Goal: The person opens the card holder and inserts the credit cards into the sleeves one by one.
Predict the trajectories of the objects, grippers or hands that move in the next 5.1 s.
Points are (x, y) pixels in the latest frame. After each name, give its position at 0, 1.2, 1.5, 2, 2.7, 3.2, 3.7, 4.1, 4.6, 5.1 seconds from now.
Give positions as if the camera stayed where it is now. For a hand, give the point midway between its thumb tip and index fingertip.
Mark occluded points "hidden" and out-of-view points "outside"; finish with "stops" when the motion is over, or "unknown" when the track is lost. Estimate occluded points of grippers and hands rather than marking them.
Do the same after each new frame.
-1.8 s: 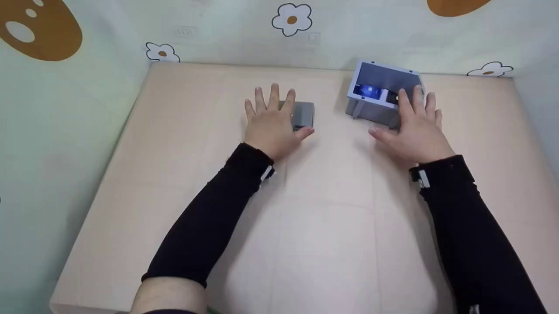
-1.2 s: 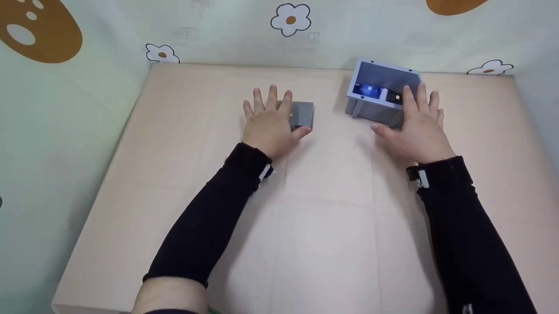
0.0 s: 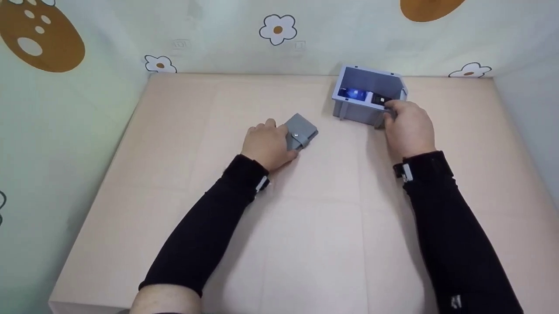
gray card holder: (299, 133) (308, 150) (309, 151) (313, 153) (313, 153) (312, 152) (313, 167) stops
blue-gray plastic bin: (369, 97) (381, 105) (386, 108) stops
left hand: (286, 146) (300, 165) (300, 167) (306, 171) (302, 172) (304, 172) (312, 178) stops
right hand: (382, 111) (371, 117) (363, 117) (355, 116) (340, 128) (313, 152) (312, 168) (313, 168) (313, 168) (328, 164)

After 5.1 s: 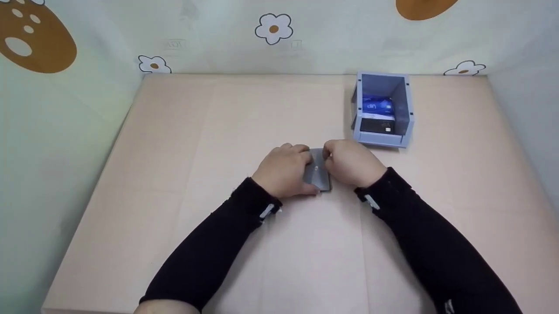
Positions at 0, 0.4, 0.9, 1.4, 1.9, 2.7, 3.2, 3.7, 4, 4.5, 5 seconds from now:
gray card holder: (314, 169) (316, 168) (315, 165) (314, 161) (306, 158) (301, 156) stops
left hand: (311, 181) (313, 179) (316, 167) (304, 161) (290, 162) (317, 169) (323, 169) (320, 170) (317, 168) (312, 160) (293, 146)
right hand: (326, 164) (335, 165) (336, 164) (338, 166) (341, 165) stops

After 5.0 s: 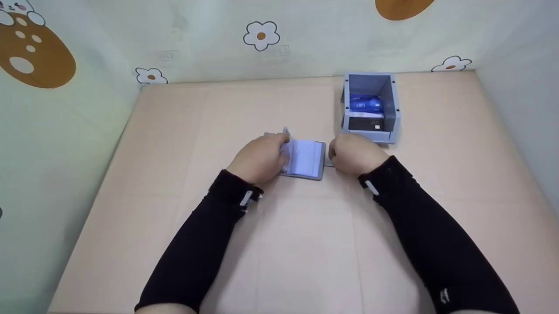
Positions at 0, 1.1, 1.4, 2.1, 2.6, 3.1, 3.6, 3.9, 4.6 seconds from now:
black credit card: (367, 124) (367, 124) (367, 124) (367, 124) (367, 124) (359, 122) (359, 122) (360, 120) (366, 103)
left hand: (283, 147) (276, 156) (280, 155) (282, 146) stops
right hand: (333, 163) (336, 159) (339, 154) (364, 113) (363, 125) (363, 125) (363, 124) (363, 121) (372, 106)

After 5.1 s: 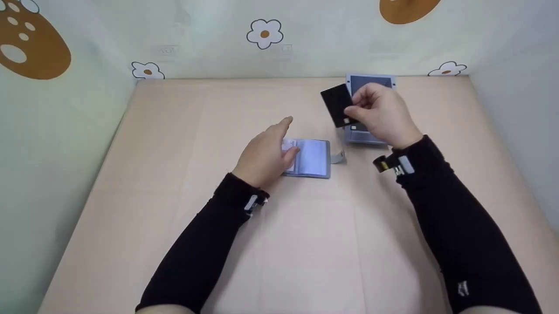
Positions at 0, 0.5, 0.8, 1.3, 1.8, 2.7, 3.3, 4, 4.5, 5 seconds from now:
black credit card: hidden (306, 126) (302, 129) (290, 137) (288, 147) (291, 153) (296, 155) (299, 154) (303, 156) (309, 156)

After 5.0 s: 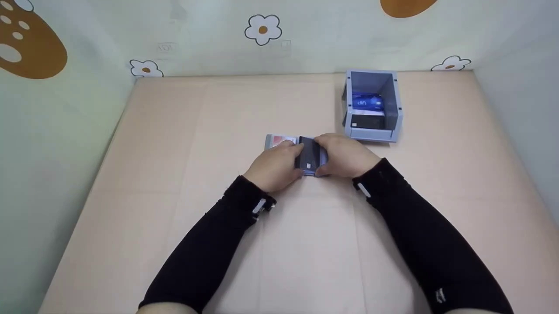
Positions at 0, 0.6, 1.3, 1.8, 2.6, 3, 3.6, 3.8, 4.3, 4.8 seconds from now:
black credit card: (308, 154) (308, 155) (310, 155) (310, 155) (307, 151) (304, 147) (293, 147) (291, 152) (287, 152) (285, 153)
left hand: (300, 161) (300, 164) (300, 164) (300, 165) (304, 163) (303, 151) (291, 147) (287, 148) (282, 150) (279, 154)
right hand: (311, 161) (310, 159) (309, 156) (307, 157) (309, 139) (306, 137) (308, 133) (312, 129) (325, 119) (355, 108)

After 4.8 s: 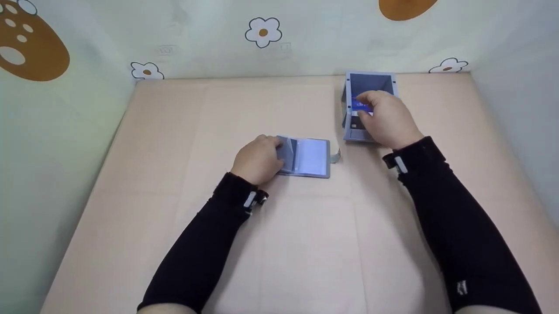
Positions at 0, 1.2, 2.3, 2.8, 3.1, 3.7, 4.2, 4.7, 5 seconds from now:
black credit card: (359, 123) (359, 122) (360, 119) (360, 116) (361, 112) (368, 90) (347, 103) (317, 135) (310, 144)
right hand: (355, 109) (364, 125) (362, 122) (361, 115) (363, 112) (371, 89) (348, 95) (315, 130) (308, 139)

